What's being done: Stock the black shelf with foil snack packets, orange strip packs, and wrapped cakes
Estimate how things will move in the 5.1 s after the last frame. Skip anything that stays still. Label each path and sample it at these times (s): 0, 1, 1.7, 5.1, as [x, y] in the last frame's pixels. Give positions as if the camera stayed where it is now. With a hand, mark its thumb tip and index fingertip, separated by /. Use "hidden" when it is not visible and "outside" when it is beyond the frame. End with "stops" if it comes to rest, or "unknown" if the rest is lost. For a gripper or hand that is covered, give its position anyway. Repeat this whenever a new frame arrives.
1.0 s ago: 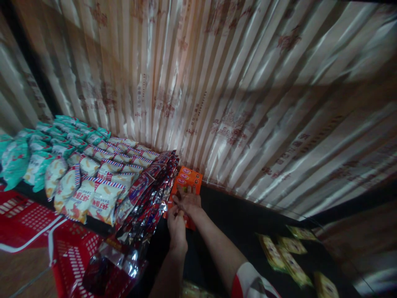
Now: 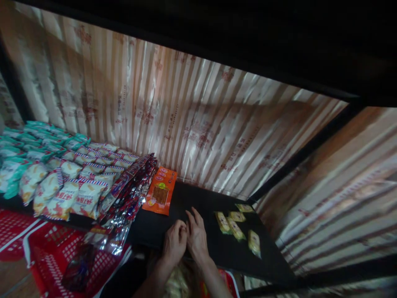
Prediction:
orange strip pack with yellow label: hidden outside outside [221, 292]
left hand: [183, 230]/[188, 232] outside outside unknown
right hand: [189, 225]/[187, 213] outside outside outside/[193, 278]

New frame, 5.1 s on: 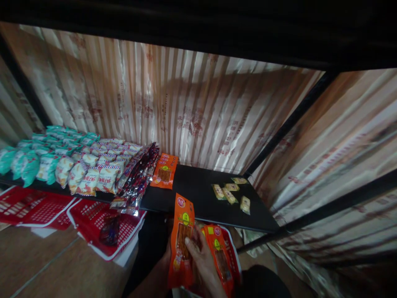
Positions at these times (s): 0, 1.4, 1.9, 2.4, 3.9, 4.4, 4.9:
orange snack strip pack: [182, 240] [175, 217] [172, 198] [167, 185] [162, 177] stops
right hand: [189, 237]/[192, 224] [184, 218]/[188, 212] [180, 199]/[185, 193] [175, 186]/[179, 179] [171, 181]/[171, 179] [170, 180]/[171, 180] [162, 173]/[162, 167]

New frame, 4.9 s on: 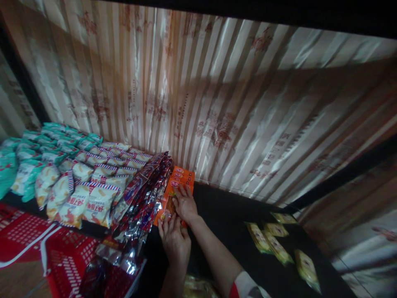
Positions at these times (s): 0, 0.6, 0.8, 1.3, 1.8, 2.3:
left hand: [179, 228]/[182, 217] [179, 228]/[183, 220] [179, 229]/[183, 221] [191, 244]/[196, 239] outside outside
right hand: [174, 198]/[175, 188] [169, 201]/[171, 190] [171, 203]/[171, 191] [189, 212]/[185, 205] outside outside

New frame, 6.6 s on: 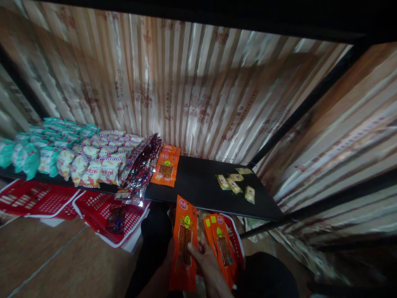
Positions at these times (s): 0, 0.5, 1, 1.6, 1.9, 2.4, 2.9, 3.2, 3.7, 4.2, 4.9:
orange snack strip pack: [184, 244] [182, 226] [173, 193] [166, 180] [165, 179] stops
right hand: [190, 243]/[189, 237] [192, 224]/[190, 216] [180, 191]/[182, 188] [175, 179]/[177, 177] [173, 176]/[177, 170] [171, 175]/[173, 171] [172, 174]/[174, 171] [172, 175]/[174, 171] [172, 173]/[172, 170] [172, 175]/[173, 170] [174, 180]/[173, 173]

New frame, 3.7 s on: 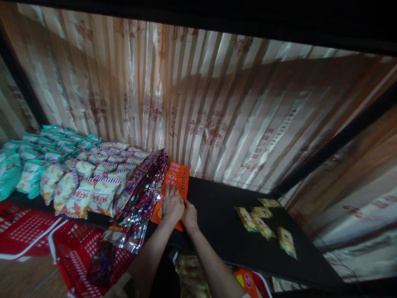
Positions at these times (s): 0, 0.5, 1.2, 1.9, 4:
orange strip pack with yellow label: [247, 283] [247, 283] [247, 283] [247, 283] outside
left hand: [179, 197]/[181, 189] [177, 197]/[174, 187] [178, 198]/[175, 188] [185, 207]/[184, 199] outside
right hand: [180, 203]/[180, 197] [180, 204]/[181, 197] [182, 213]/[181, 202] [195, 221]/[190, 212] outside

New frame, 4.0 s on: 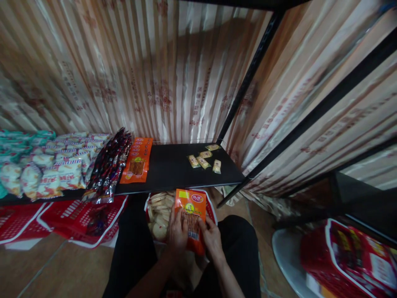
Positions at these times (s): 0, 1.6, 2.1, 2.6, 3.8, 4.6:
orange snack strip pack: hidden [157, 218] [153, 210] [142, 198] [133, 175] [135, 174]
orange strip pack with yellow label: [190, 220] [195, 208] stops
left hand: [182, 220]/[181, 208] [153, 210]/[158, 206] unknown
right hand: [200, 218]/[197, 216] [158, 210]/[156, 208] [160, 204]/[162, 201] [150, 194]/[152, 193] [142, 172]/[144, 171] [144, 167]/[148, 164]

